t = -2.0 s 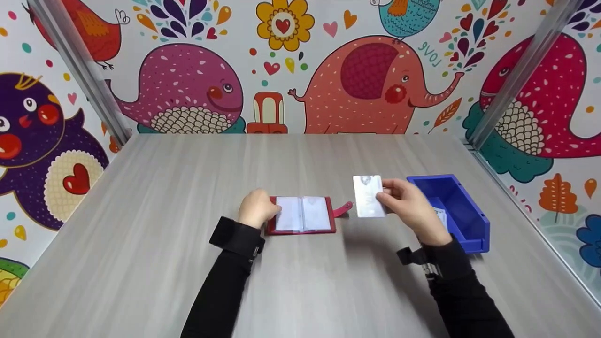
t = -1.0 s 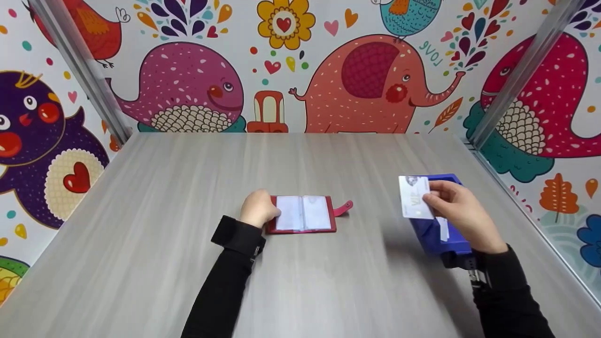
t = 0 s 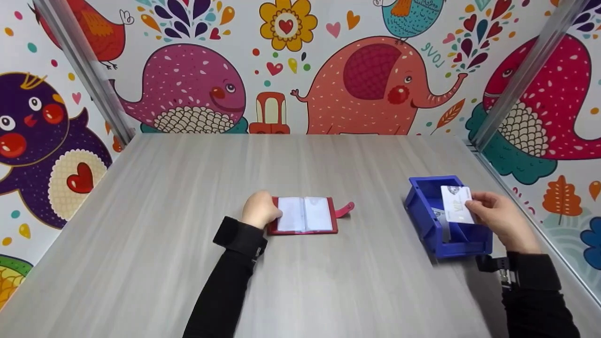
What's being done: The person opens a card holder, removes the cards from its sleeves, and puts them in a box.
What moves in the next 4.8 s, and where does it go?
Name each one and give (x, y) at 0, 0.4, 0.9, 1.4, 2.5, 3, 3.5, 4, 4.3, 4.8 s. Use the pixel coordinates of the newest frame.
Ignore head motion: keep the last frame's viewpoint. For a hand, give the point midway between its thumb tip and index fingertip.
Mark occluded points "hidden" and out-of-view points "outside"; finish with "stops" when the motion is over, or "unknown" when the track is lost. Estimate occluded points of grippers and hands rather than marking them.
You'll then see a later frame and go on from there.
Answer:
right hand: (465, 202) (471, 202) (470, 201) (466, 198) (439, 192) (406, 195) (370, 199) (349, 200) (340, 204) (328, 209)

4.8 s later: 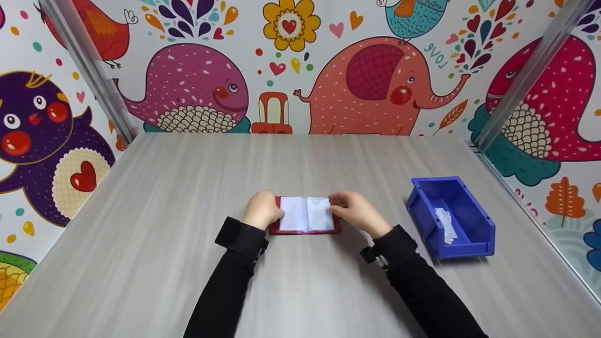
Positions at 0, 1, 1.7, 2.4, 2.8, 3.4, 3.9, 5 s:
left hand: (276, 215) (276, 215) (277, 215) (277, 215) (276, 215) (283, 211) (301, 220) (307, 225)
right hand: (330, 209) (326, 215) (330, 222) (325, 224) (318, 221) (318, 221) (318, 220) (323, 225)

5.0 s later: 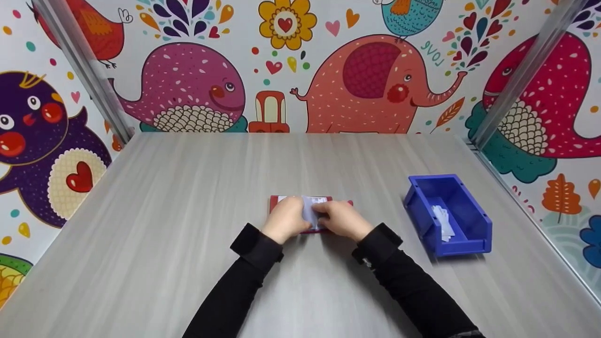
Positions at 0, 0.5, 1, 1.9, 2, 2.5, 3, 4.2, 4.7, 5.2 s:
left hand: (305, 224) (305, 223) (303, 224) (287, 220) (285, 219) (280, 219) (279, 218) (279, 218) (280, 207) (296, 212)
right hand: (320, 223) (319, 215) (323, 207) (323, 212) (323, 216) (326, 221) (330, 224) stops

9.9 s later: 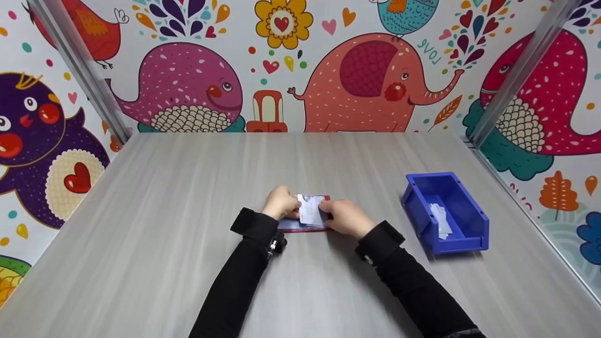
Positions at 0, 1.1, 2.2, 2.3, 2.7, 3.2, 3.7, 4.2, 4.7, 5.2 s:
white VIP card: (309, 209) (300, 209) (289, 205) (290, 204) (292, 199) (299, 195) (306, 195) (313, 197) (316, 199) (317, 200)
left hand: (295, 208) (289, 210) (279, 205) (279, 204) (281, 199) (288, 195) (297, 196) (302, 197) (307, 200) (306, 200)
right hand: (323, 223) (328, 225) (327, 224) (327, 225) (324, 223) (325, 224) (329, 203) (326, 194) (324, 199) (325, 199)

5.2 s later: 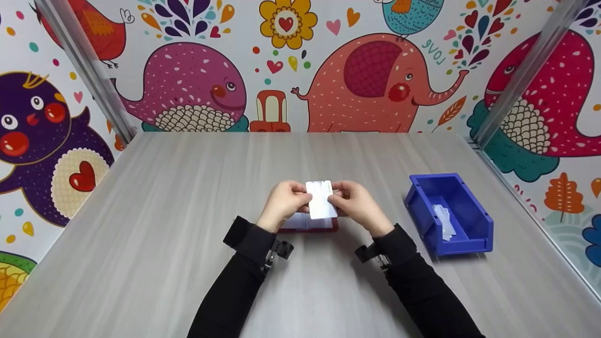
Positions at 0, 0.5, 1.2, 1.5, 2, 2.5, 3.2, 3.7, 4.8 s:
white VIP card: (320, 200) (331, 196) (356, 195) (373, 192) (402, 185) (430, 185) (446, 190) (449, 192) (443, 213)
left hand: (310, 200) (297, 193) (279, 211) stops
right hand: (328, 199) (340, 195) (365, 192) (381, 190) (410, 183) (439, 182) (457, 188) (460, 191) (458, 183)

